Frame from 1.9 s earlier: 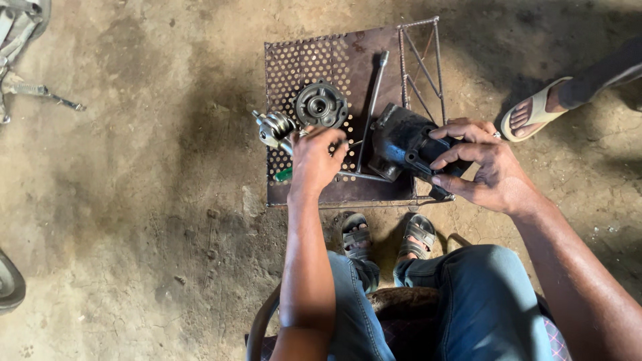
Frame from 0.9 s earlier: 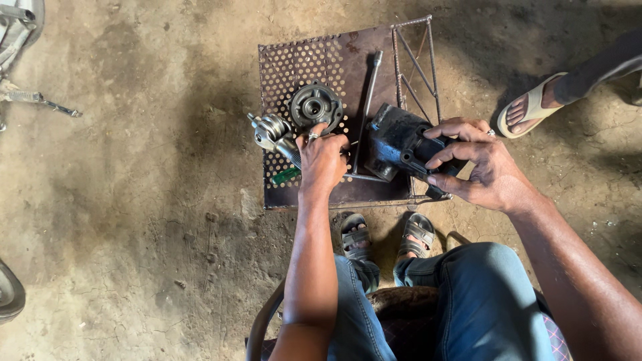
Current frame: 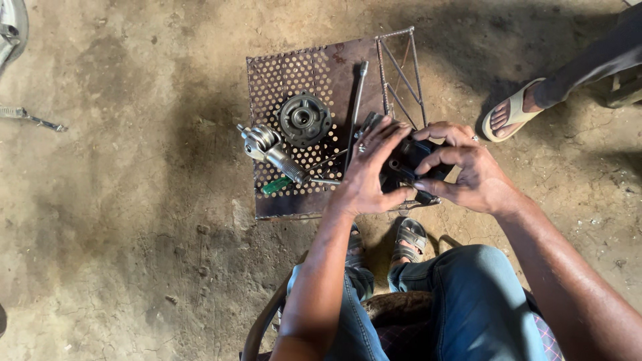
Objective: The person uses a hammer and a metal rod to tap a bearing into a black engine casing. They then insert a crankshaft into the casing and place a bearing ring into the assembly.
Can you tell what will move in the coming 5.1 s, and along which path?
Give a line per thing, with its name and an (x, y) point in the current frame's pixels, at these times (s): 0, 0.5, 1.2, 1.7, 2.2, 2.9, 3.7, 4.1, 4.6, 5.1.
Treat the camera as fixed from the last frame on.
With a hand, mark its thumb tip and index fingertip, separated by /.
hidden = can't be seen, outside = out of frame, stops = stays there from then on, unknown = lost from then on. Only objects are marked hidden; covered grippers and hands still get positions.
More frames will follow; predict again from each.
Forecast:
square black metal cover: (414, 160) (414, 160) (414, 160) (414, 160) (414, 160) (414, 160) (399, 148) (292, 127) (290, 128) (292, 122)
left hand: (408, 191)/(403, 126) (424, 194)/(403, 122) (425, 193)/(403, 121) (425, 193)/(402, 122) (429, 194)/(402, 122) (427, 193)/(404, 123) (416, 179)/(384, 111) (271, 135)/(289, 122) (280, 135)/(286, 118) (292, 136)/(291, 119)
right hand: (419, 192)/(423, 174) (416, 194)/(426, 172) (420, 193)/(419, 174) (422, 194)/(419, 167) (417, 196)/(426, 172) (428, 192)/(422, 179) (457, 151)/(462, 149) (365, 201)/(364, 196) (341, 187)/(343, 180) (339, 172)/(341, 166)

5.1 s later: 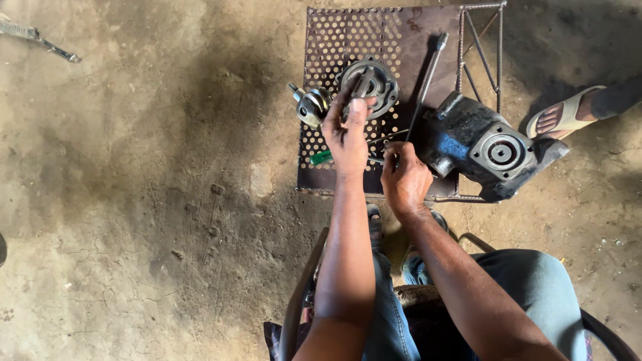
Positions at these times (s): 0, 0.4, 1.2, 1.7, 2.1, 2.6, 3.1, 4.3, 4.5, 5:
black engine casing: (483, 147) (483, 147) (483, 147) (483, 147) (483, 147) (478, 148) (480, 148) (471, 135) (468, 136) (466, 136)
square black metal cover: (361, 88) (374, 95) (372, 86) (377, 90) (395, 85) stops
steel bearing race ring: (502, 152) (502, 152) (502, 152) (502, 152) (502, 152) (502, 152) (502, 152) (502, 152) (483, 144) (461, 137)
left hand: (357, 105)/(354, 85) (382, 105)/(364, 78) (380, 112)/(351, 64) (387, 113)/(358, 76) (477, 146)/(473, 105) (484, 180)/(495, 124) (470, 132)/(417, 110) (458, 135)/(407, 95) (458, 138)/(407, 96) (450, 136)/(401, 99)
right hand: (390, 152)/(395, 147) (386, 169)/(387, 157) (377, 242)/(365, 238) (376, 241)/(368, 232) (372, 247)/(364, 234) (549, 150)/(542, 148) (538, 136)/(502, 128) (511, 141)/(487, 138) (504, 142)/(477, 128) (494, 145)/(472, 132)

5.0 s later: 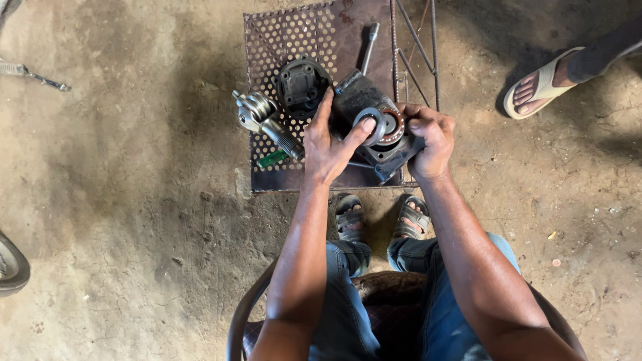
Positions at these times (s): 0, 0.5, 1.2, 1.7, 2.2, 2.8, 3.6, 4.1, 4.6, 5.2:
steel bearing race ring: (369, 126) (368, 123) (363, 124) (328, 118) (322, 122) (354, 124) (372, 119) (377, 113) (388, 110) (385, 113)
caged ball bearing ring: (388, 125) (388, 125) (388, 125) (378, 126) (386, 118) (368, 126) (380, 126) (383, 113) (392, 114) (390, 120)
left hand: (369, 125)/(327, 92) (370, 123)/(360, 97) (357, 116)/(352, 110) (322, 110)/(325, 101) (321, 116)/(335, 106) (348, 119)/(348, 107) (362, 129)/(357, 107) (369, 136)/(366, 117) (374, 131)/(364, 100) (370, 128)/(364, 109)
right hand: (419, 127)/(401, 115) (419, 123)/(399, 111) (408, 130)/(408, 105) (373, 154)/(387, 105) (383, 142)/(400, 100) (375, 152)/(387, 86) (393, 134)/(400, 107) (399, 129)/(400, 117) (408, 120)/(417, 99) (406, 125)/(414, 107)

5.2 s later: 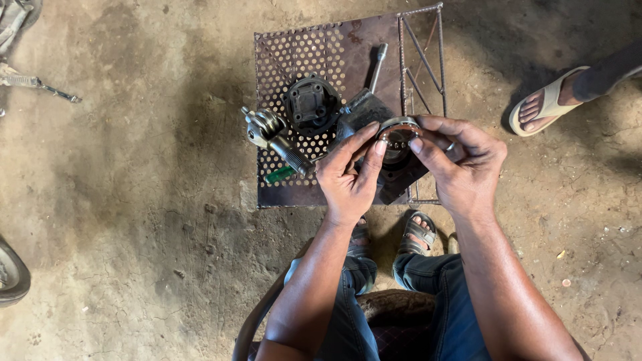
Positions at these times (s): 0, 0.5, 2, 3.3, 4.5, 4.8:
steel bearing race ring: (399, 133) (400, 132) (399, 136) (390, 147) (409, 155) (413, 143)
caged ball bearing ring: (399, 136) (400, 134) (399, 139) (398, 147) (409, 157) (412, 145)
left hand: (379, 144)/(374, 125) (379, 145)/(374, 126) (385, 150)/(379, 126) (390, 176)/(381, 124) (421, 184)/(414, 115) (454, 300)/(473, 268)
right hand: (416, 142)/(423, 124) (415, 139)/(425, 123) (416, 140)/(424, 127) (402, 174)/(409, 126) (438, 170)/(400, 137) (438, 154)/(406, 126)

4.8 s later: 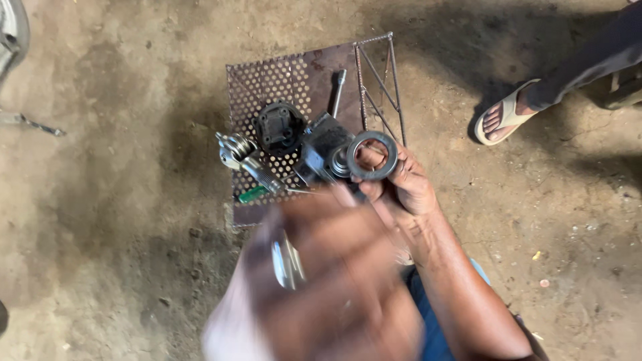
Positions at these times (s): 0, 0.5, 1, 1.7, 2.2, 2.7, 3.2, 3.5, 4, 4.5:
steel bearing race ring: (372, 155) (376, 148) (379, 150) (389, 146) (369, 149) (359, 150) (359, 156) (373, 162) (390, 162) (378, 160)
caged ball bearing ring: (372, 157) (376, 150) (379, 151) (389, 148) (369, 151) (363, 151) (364, 157) (379, 164) (395, 163) (379, 160)
left hand: (388, 284)/(396, 253) (378, 318)/(384, 282) (368, 293)/(368, 249) (355, 192)/(335, 146) (370, 177)/(354, 139) (351, 171)/(346, 130) (357, 177)/(354, 130) (368, 184)/(366, 137) (381, 184)/(385, 135) (352, 174)/(374, 137)
right hand: (393, 164)/(366, 141) (405, 163)/(373, 140) (407, 162)/(376, 136) (414, 160)/(390, 127) (387, 171)/(381, 129) (366, 173)/(372, 131) (369, 175)/(371, 138) (384, 157)/(383, 159) (395, 143)/(426, 160) (382, 187)/(383, 135)

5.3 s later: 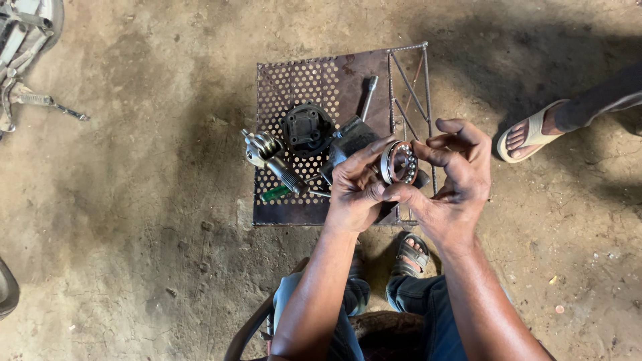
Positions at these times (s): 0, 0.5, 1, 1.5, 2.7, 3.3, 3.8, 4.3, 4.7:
caged ball bearing ring: (403, 163) (403, 169) (390, 165) (401, 165) (402, 165) (401, 166) (399, 166) stops
left hand: (385, 192)/(387, 144) (381, 185)/(389, 145) (359, 177)/(394, 147) (376, 184)/(393, 142) (369, 178)/(397, 147) stops
right hand: (388, 195)/(417, 151) (400, 200)/(407, 145) (404, 201)/(413, 135) (386, 192)/(420, 157) (388, 193)/(417, 150) (386, 190)/(413, 148) (391, 193)/(409, 151) (394, 193)/(409, 150) (399, 198)/(407, 148)

